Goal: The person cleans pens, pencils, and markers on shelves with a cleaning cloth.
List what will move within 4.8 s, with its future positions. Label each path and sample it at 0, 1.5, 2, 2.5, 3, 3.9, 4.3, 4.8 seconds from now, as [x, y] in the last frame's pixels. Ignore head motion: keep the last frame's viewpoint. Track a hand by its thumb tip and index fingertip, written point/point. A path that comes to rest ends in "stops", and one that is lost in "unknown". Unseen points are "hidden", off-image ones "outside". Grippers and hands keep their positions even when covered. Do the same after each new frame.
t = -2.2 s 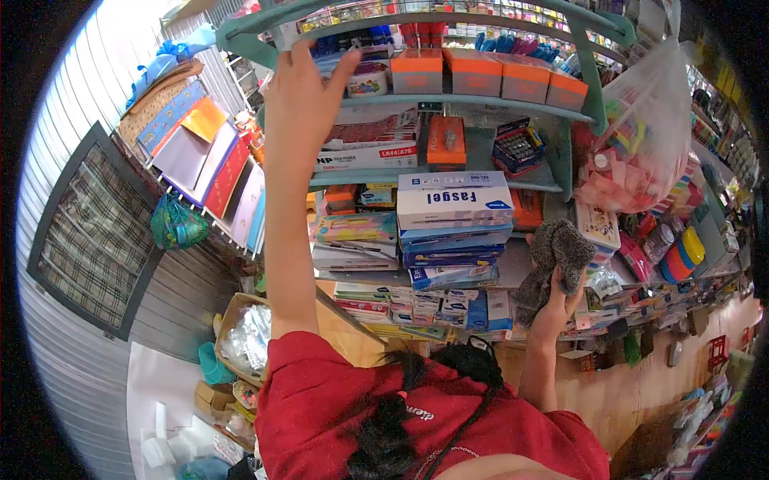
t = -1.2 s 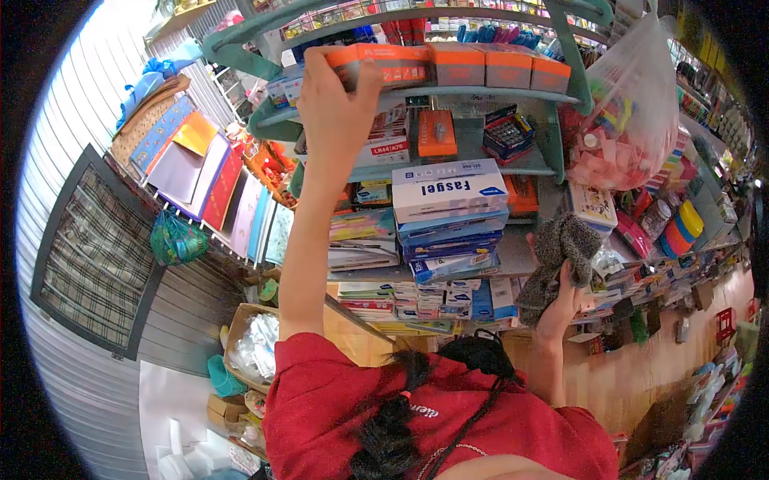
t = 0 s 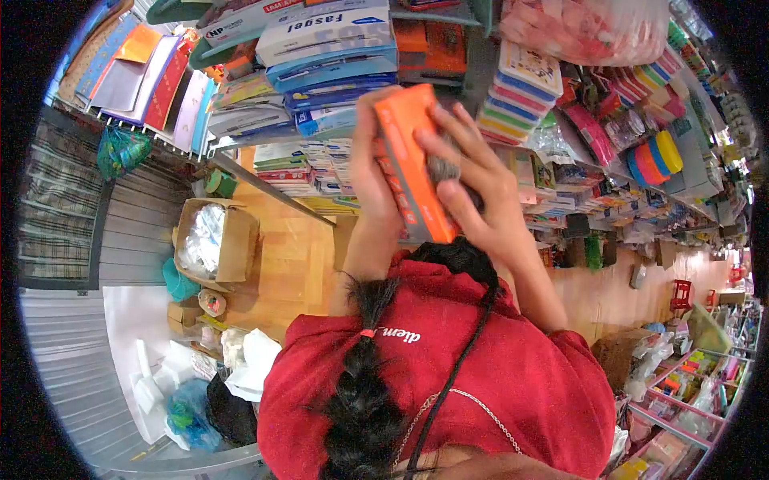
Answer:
grey cleaning cloth: [447, 172] [504, 162] [524, 155] [524, 212] [541, 186] [536, 184] [523, 246] [530, 231]
orange and grey Flexio battery box: [415, 162] [481, 229] [495, 223] [447, 168] [500, 207] [477, 178] [479, 155] [474, 146]
left hand: [356, 110]/[396, 95] [426, 140]/[463, 118] [456, 146]/[479, 128] [365, 118]/[450, 83] [512, 165]/[513, 132] [476, 130]/[488, 98] [479, 98]/[506, 68] [445, 95]/[467, 68]
right hand: [444, 181]/[425, 133] [515, 188]/[520, 122] [533, 205]/[526, 141] [537, 225]/[528, 181] [551, 209]/[551, 156] [546, 220]/[529, 155] [543, 253]/[526, 189] [543, 232]/[549, 176]

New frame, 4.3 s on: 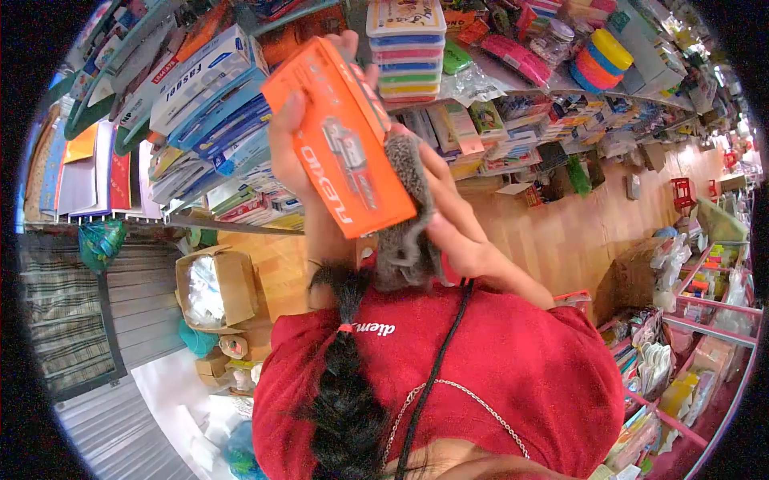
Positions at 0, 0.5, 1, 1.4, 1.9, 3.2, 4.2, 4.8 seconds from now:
grey cleaning cloth: [408, 216] [425, 194] [450, 181] [436, 196] [406, 197] [420, 224] [442, 194] [432, 146]
orange and grey Flexio battery box: [340, 138] [339, 130] [370, 146] [370, 146] [350, 147] [333, 163] [464, 122] [486, 124]
left hand: [288, 93]/[331, 39] [267, 105]/[294, 62] [317, 107]/[347, 75] [326, 107]/[363, 79] [312, 110]/[364, 68] [268, 129]/[318, 76] [470, 237]/[411, 155] [408, 170]/[415, 158]
right hand: [435, 216]/[394, 152] [437, 190]/[429, 124] [435, 205]/[447, 148] [405, 186]/[431, 145] [377, 242]/[370, 135] [428, 197]/[386, 148] [498, 117]/[440, 93] [522, 125]/[462, 95]

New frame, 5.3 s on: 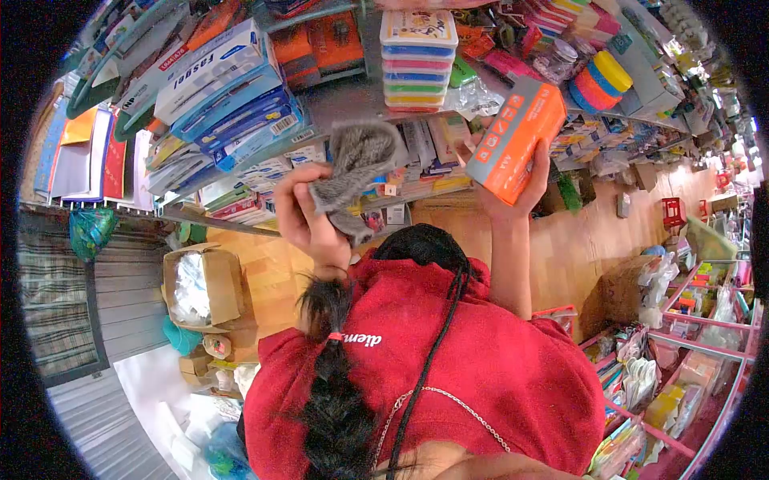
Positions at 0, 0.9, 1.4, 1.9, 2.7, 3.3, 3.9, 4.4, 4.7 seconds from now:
grey cleaning cloth: [357, 172] [446, 87] [432, 99] [446, 171] [386, 165] [269, 146] [208, 105] [152, 153] [148, 152]
orange and grey Flexio battery box: [517, 140] [462, 179] [453, 188] [441, 233] [428, 238] [351, 185] [309, 190] [263, 211] [246, 198]
left hand: [311, 185]/[323, 172] [417, 147]/[427, 72] [416, 151]/[428, 97] [399, 151]/[457, 155] [322, 169]/[380, 152] [280, 165]/[258, 125] [198, 153]/[215, 93] [151, 214]/[151, 146] [151, 217]/[148, 154]
right hand: [549, 146]/[509, 111] [462, 174]/[466, 139] [450, 184]/[455, 147] [446, 227]/[428, 187] [426, 227]/[401, 190] [339, 162]/[336, 134] [286, 182]/[296, 147] [229, 204]/[247, 158] [194, 203]/[217, 149]

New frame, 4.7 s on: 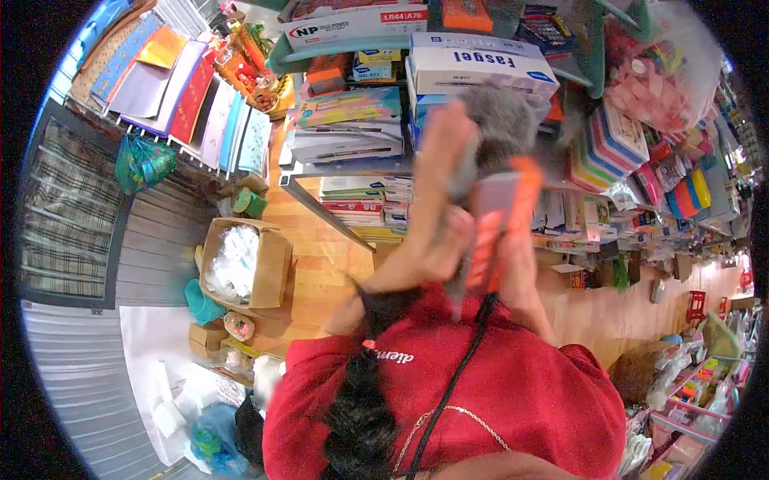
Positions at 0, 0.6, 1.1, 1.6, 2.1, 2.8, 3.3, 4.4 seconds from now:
grey cleaning cloth: [495, 132] [493, 199] [463, 217] [334, 239] [291, 276] [311, 264] [523, 228] [637, 271]
orange and grey Flexio battery box: [499, 228] [475, 261] [471, 271] [416, 237] [288, 104] [368, 77] [440, 96] [440, 96]
left hand: [460, 216]/[463, 125] [440, 199]/[481, 160] [443, 216]/[461, 200] [270, 211]/[303, 229] [207, 292]/[246, 293] [216, 275]/[255, 280] [513, 311]/[510, 230] [588, 25]/[563, 4]
right hand: [514, 227]/[506, 167] [483, 253]/[471, 204] [473, 233]/[441, 235] [437, 240]/[406, 168] [303, 130]/[303, 86] [313, 107]/[312, 84] [503, 250]/[493, 187] [652, 267]/[642, 250]

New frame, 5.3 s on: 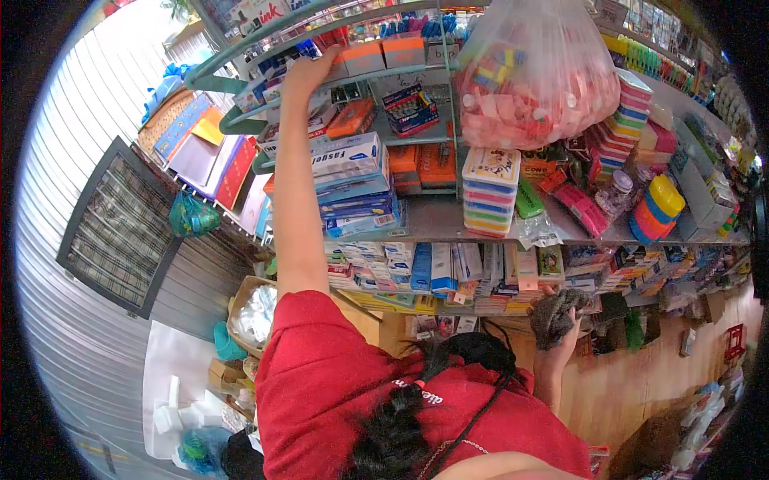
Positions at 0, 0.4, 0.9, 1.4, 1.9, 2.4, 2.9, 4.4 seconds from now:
grey cleaning cloth: [556, 317] [559, 318] [558, 319] [558, 318] [541, 301] [472, 277] [345, 256] [272, 261]
orange and grey Flexio battery box: [335, 66] [333, 65] [330, 66] [327, 65] [267, 69] [270, 229] [303, 242] [264, 215]
left hand: [341, 49]/[308, 67] [340, 47]/[311, 57] [336, 51]/[311, 65] [339, 63]/[313, 61] [251, 81]/[235, 83] [243, 249]/[251, 232] [265, 235]/[291, 219] [245, 206]/[263, 191]
right hand: [573, 311]/[567, 294] [578, 311]/[572, 294] [571, 314]/[568, 298] [575, 311]/[567, 298] [551, 301]/[548, 289] [486, 269]/[470, 256] [349, 259]/[346, 226] [283, 275]/[265, 247]

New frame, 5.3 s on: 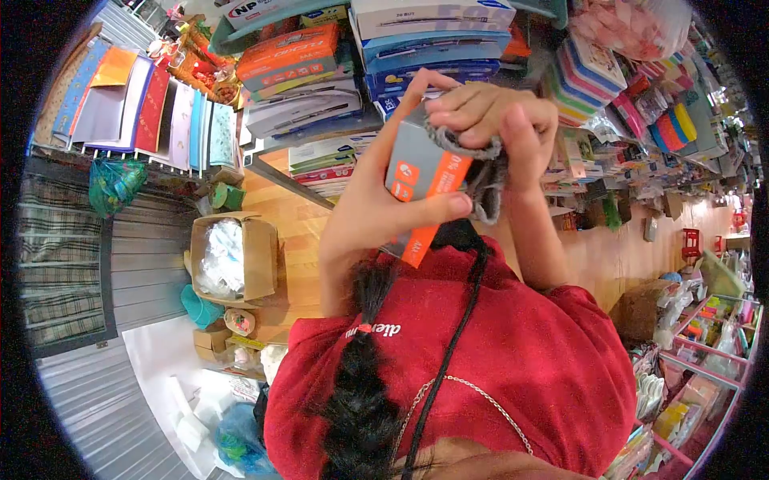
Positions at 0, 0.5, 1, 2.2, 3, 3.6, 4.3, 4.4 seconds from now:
grey cleaning cloth: [481, 168] [502, 178] [493, 167] [407, 221] [408, 235] [410, 207] [500, 104] [506, 163]
orange and grey Flexio battery box: [424, 192] [426, 223] [426, 214] [354, 172] [325, 174] [346, 171] [463, 194] [440, 175]
left hand: [475, 211]/[427, 92] [450, 243]/[432, 149] [448, 220]/[423, 134] [321, 133]/[319, 91] [287, 150]/[287, 91] [297, 143]/[308, 97] [452, 154]/[411, 88] [426, 131]/[397, 78]
right hand: [502, 117]/[458, 134] [475, 186]/[430, 164] [465, 148]/[418, 126] [423, 171]/[390, 110] [416, 209]/[387, 140] [418, 195]/[385, 118] [532, 86]/[482, 37] [513, 126]/[470, 70]

